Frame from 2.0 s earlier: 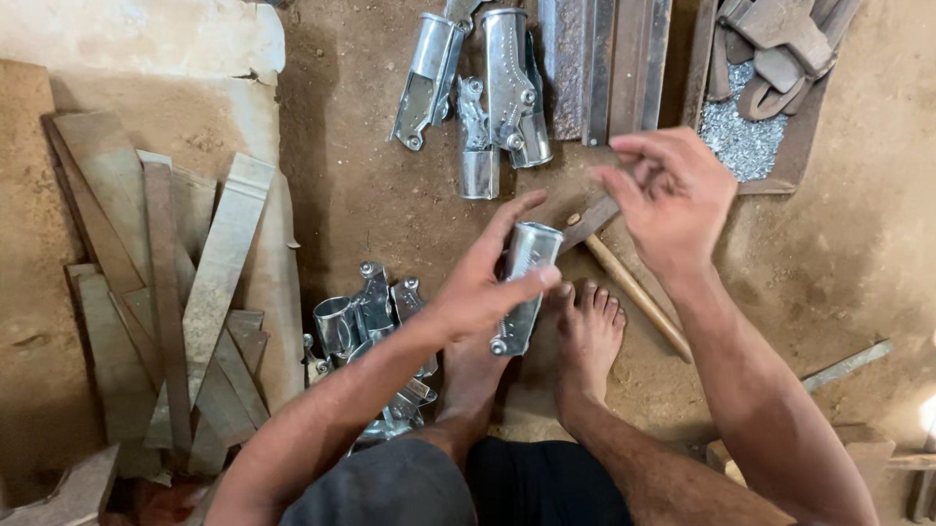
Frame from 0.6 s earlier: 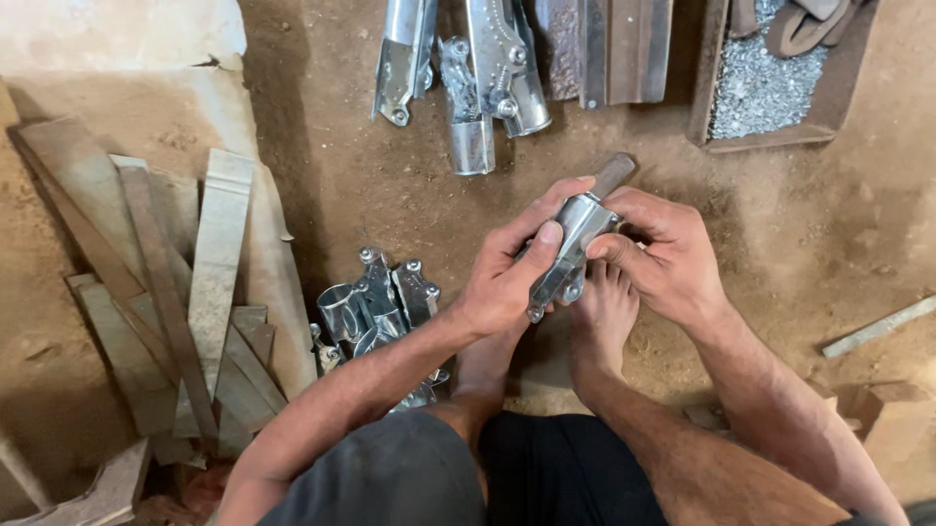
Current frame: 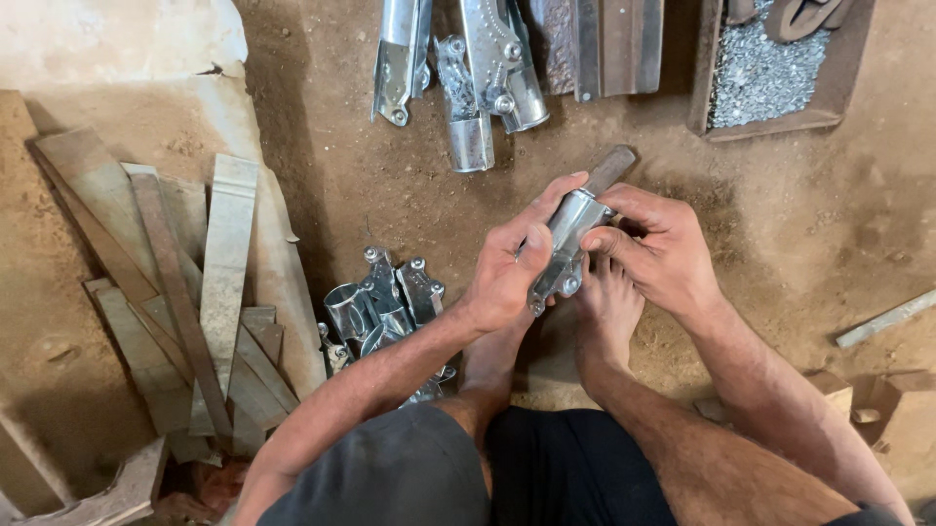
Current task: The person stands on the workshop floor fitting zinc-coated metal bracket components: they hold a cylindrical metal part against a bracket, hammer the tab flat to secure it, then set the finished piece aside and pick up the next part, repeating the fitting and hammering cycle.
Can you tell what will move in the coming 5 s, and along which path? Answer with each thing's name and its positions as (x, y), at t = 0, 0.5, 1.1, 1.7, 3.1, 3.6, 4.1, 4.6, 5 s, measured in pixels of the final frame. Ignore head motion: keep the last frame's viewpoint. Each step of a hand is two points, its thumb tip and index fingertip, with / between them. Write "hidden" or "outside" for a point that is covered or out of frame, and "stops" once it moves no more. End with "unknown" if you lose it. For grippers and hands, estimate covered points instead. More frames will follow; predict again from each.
wooden-handled hammer: (626, 209) (626, 209) (683, 235) (799, 258) (702, 218) (656, 239) stops
zinc-coated cylindrical bracket: (566, 245) (563, 229) (570, 146) (567, 138) (564, 140) (579, 177) (530, 206) (520, 195) (557, 208)
left hand: (544, 239)/(577, 181) (569, 234)/(576, 179) (580, 141)/(575, 68) (580, 138)/(577, 63) (578, 158)/(563, 69) (574, 223)/(563, 152) (531, 211)/(536, 161) (535, 202)/(528, 156) (551, 209)/(577, 161)
right hand: (586, 243)/(591, 219) (616, 222)/(627, 183) (720, 311)/(761, 280) (753, 264)/(784, 263) (713, 263)/(743, 259) (741, 73)/(749, 71) (828, 61)/(815, 51) (751, 75)/(754, 62) (671, 89)/(672, 70)

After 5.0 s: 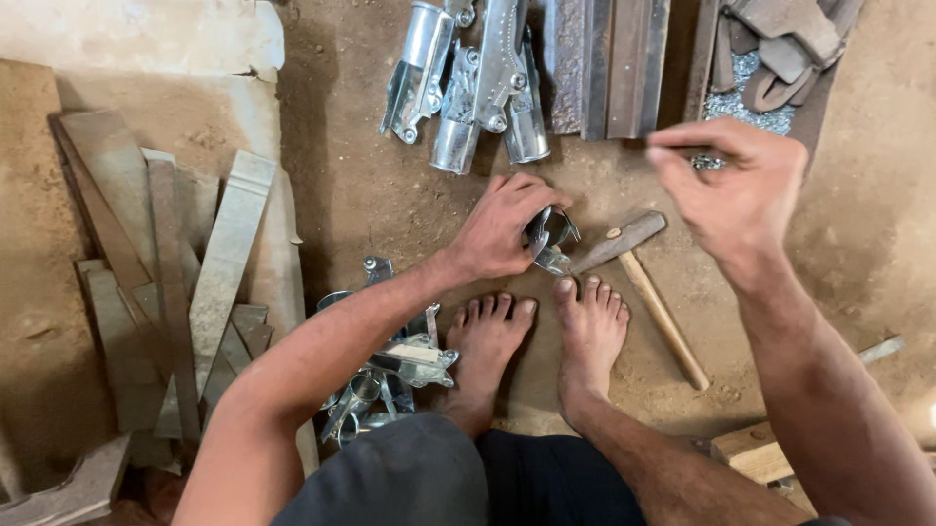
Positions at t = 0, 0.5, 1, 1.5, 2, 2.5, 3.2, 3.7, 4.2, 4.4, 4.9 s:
wooden-handled hammer: (639, 276) (639, 276) (639, 276) (640, 276) (641, 275) (710, 222) (689, 181) (729, 243) (871, 361) (654, 193) (637, 266)
zinc-coated cylindrical bracket: (550, 238) (548, 242) (542, 242) (546, 242) (542, 126) (541, 153) (541, 143) (541, 147) (541, 142) (540, 139) outside
zinc-coated cylindrical bracket: (500, 61) (500, 61) (500, 61) (500, 61) (500, 61) (500, 61) (500, 61) (500, 61) (500, 61) (500, 61) (461, 19)
left hand: (544, 239)/(572, 197) (542, 239)/(583, 196) (538, 241)/(574, 193) (572, 257)/(578, 203) (543, 154)/(552, 113) (546, 174)/(554, 141) (539, 171)/(551, 132) (537, 174)/(548, 134) (538, 160)/(548, 129) (541, 163)/(550, 130) outside
right hand: (660, 142)/(662, 126) (618, 160)/(621, 155) (555, 226)/(557, 207) (589, 232)/(600, 199) (664, 332)/(684, 305) (724, 308)/(747, 277) (710, 271)/(727, 258) (702, 291)/(716, 293) (694, 337)/(706, 297) (680, 277)/(697, 267) (711, 145)/(720, 126)

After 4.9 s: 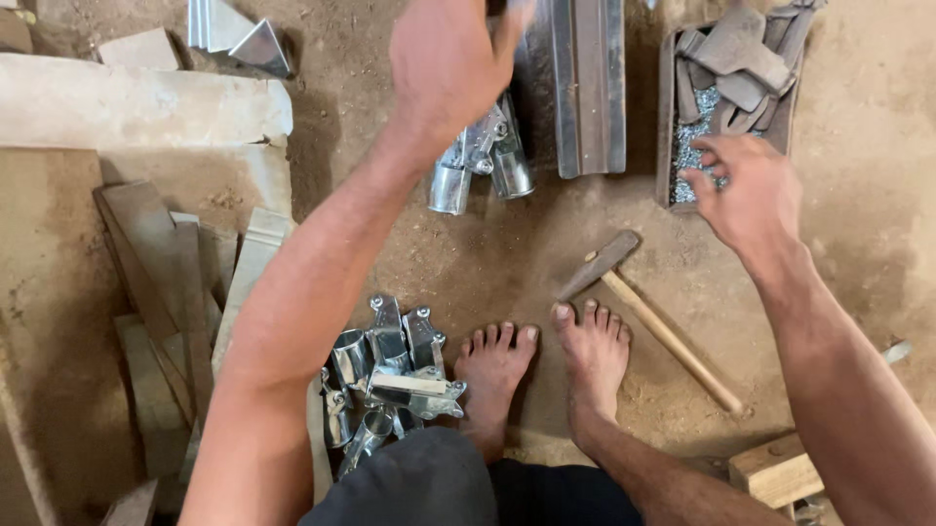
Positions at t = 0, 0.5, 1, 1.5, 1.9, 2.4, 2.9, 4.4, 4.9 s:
wooden-handled hammer: (632, 300) (632, 300) (632, 300) (632, 300) (632, 300) (632, 300) (632, 300) (668, 226) (755, 298)
zinc-coated cylindrical bracket: (441, 85) (403, 52) (530, 308) (543, 302) (574, 298) (560, 292) (554, 280) (551, 202) (554, 199)
left hand: (550, 43)/outside (415, 75)/(359, 27) (547, 289)/(554, 251) (559, 310)/(553, 237) (546, 277)/(585, 233) (534, 276)/(572, 244) (563, 284)/(569, 237) (564, 211)/(561, 159) (565, 204)/(561, 153)
right hand: (690, 170)/(697, 153) (711, 178)/(721, 171) (564, 180)/(588, 176) (569, 282)/(580, 268) (595, 289)/(600, 284) (584, 277)/(587, 267) (608, 272)/(611, 250) (728, 318)/(740, 316) (726, 306)/(744, 296)

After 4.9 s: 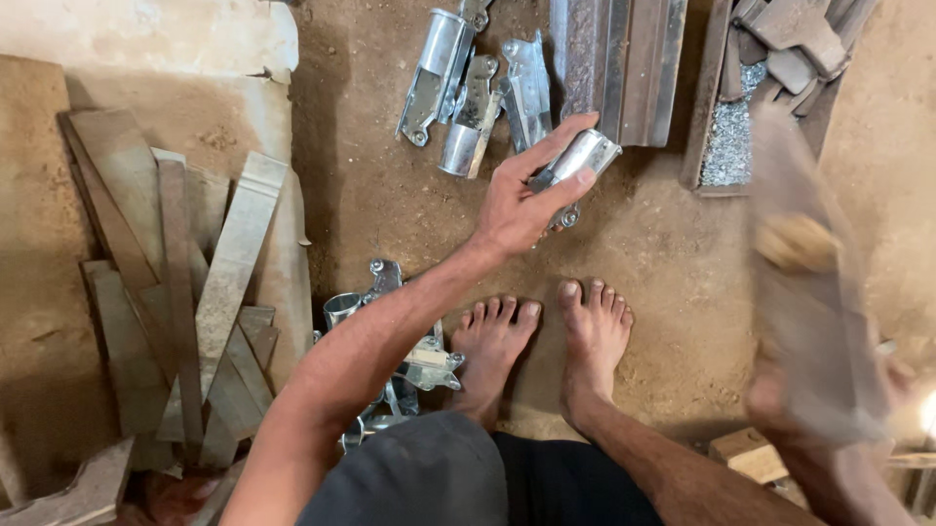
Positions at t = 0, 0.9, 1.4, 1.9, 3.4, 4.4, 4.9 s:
wooden-handled hammer: (804, 292) (888, 382) (677, 265) (638, 276) stops
zinc-coated cylindrical bracket: (576, 171) (574, 163) (572, 166) (539, 217) (553, 249) (548, 240) (553, 132)
left hand: (586, 178)/(587, 122) (592, 166)/(593, 108) (580, 191)/(562, 107) (539, 274)/(532, 178) (540, 248)/(571, 199) (574, 252)/(582, 203) (557, 157)/(559, 116)
right hand: (745, 297)/(761, 288) (699, 291)/(723, 297) (685, 297)/(707, 299) (712, 151)/(722, 147) (586, 224)/(580, 198) (623, 246)/(642, 221) (664, 335)/(687, 305)

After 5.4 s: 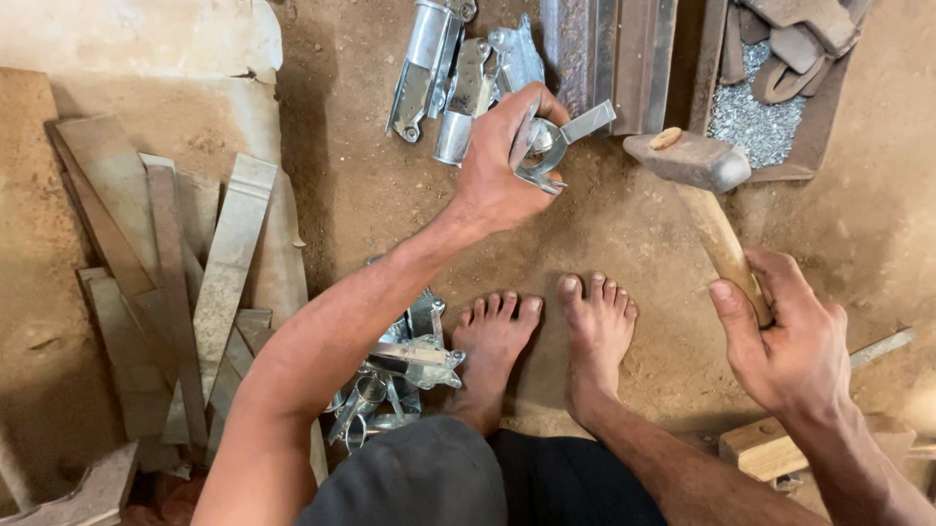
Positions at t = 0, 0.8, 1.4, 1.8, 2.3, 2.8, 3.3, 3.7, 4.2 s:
wooden-handled hammer: (708, 216) (694, 181) (682, 180) (716, 187) (836, 298) (647, 272) stops
zinc-coated cylindrical bracket: (541, 146) (543, 137) (543, 136) (541, 134) (543, 129) outside hidden hidden hidden
zinc-coated cylindrical bracket: (464, 104) (464, 104) (464, 104) (464, 104) (464, 104) (464, 104) (462, 102) (387, 138) (520, 283)
left hand: (549, 167)/(553, 129) (551, 165)/(554, 119) (548, 162)/(553, 118) (545, 154)/(550, 116) (543, 157)/(550, 116) (583, 92)/(561, 0) (462, 163)/(437, 108) (373, 127)/(380, 56) (542, 258)/(541, 220)
right hand: (721, 290)/(747, 258) (721, 269)/(739, 247) (709, 266)/(729, 269) (721, 272)/(753, 267) (709, 251)/(737, 232) (736, 172)/(740, 166) (742, 110)/(749, 108) (780, 130)/(786, 131) (742, 131)/(741, 119)

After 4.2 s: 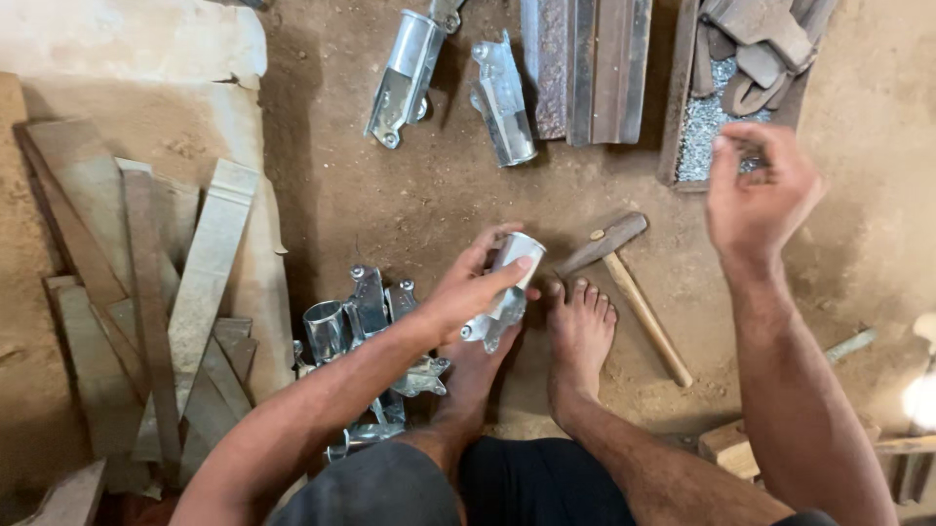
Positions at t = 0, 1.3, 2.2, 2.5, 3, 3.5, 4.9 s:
wooden-handled hammer: (624, 279) (624, 279) (624, 279) (624, 279) (624, 279) (645, 283) (802, 307)
zinc-coated cylindrical bracket: (503, 289) (521, 271) (556, 268) (554, 260) (546, 241) (552, 184) (551, 167)
left hand: (524, 265)/(523, 228) (547, 279)/(526, 200) (517, 239)/(569, 200) (546, 256)/(563, 197) (555, 249)/(554, 190) (560, 189)/(558, 126) (569, 174)/(571, 107)
right hand: (711, 143)/(710, 131) (572, 159)/(597, 138) (574, 257)/(580, 242) (575, 246)/(577, 229) (611, 268)/(634, 242) (671, 348)/(699, 322) (695, 292)/(712, 298)

